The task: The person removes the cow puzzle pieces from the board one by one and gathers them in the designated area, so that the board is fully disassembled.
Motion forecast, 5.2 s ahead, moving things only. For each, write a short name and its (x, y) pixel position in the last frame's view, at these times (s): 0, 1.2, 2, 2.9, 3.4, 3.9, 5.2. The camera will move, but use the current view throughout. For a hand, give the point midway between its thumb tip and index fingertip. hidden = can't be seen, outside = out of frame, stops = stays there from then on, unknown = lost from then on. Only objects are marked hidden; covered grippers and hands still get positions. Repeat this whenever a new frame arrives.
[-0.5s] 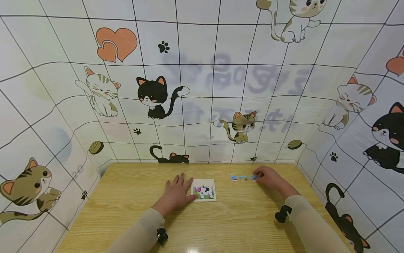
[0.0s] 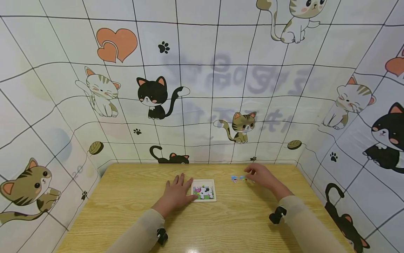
right hand: (248, 174) (211, 182) (199, 188) stops

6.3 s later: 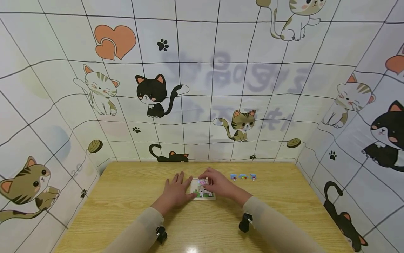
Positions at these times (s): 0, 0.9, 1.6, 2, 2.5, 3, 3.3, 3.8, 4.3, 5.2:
pink cow-head puzzle piece: (203, 183) (214, 183) (227, 182) (231, 183) (235, 183) (236, 184) (236, 184) (236, 184) (236, 184) hidden
right hand: (203, 183) (216, 183) (229, 183) (233, 184) (237, 184) (237, 185) (237, 185) (237, 186) (237, 186) (226, 182)

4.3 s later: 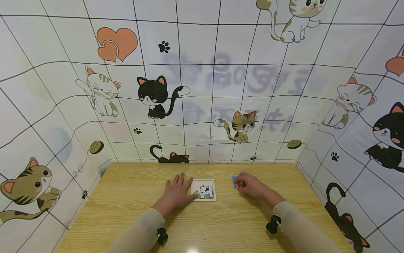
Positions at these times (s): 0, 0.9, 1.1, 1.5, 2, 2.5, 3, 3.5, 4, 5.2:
right hand: (238, 187) (227, 183) (222, 184) (213, 186) (205, 188) stops

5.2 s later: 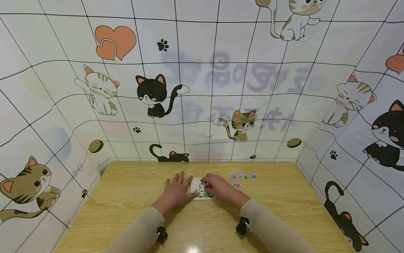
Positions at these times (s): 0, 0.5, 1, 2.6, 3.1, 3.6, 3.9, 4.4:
white cow-body puzzle piece: (203, 187) (206, 185) (212, 183) (236, 180) (241, 181) (243, 182) (245, 184) (245, 185)
right hand: (205, 187) (208, 185) (215, 182) (239, 179) (244, 179) (247, 180) (248, 182) (248, 184)

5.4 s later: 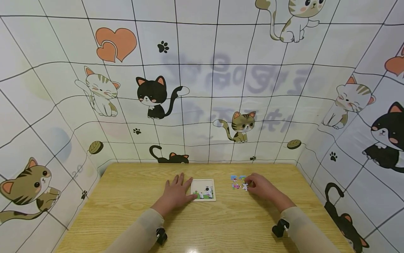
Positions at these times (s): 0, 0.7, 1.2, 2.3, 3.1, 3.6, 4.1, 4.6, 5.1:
right hand: (248, 186) (249, 185) (242, 184) (215, 188) (209, 191) stops

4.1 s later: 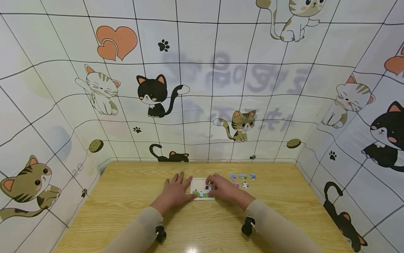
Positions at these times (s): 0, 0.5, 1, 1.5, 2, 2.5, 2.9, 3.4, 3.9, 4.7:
black-spotted cow puzzle piece: (208, 188) (208, 187) (209, 187) (208, 186) (210, 185) (216, 184) (221, 182) (227, 181) (233, 182) (245, 182)
right hand: (209, 189) (210, 189) (211, 189) (209, 186) (212, 186) (217, 184) (223, 183) (229, 182) (236, 183) (248, 182)

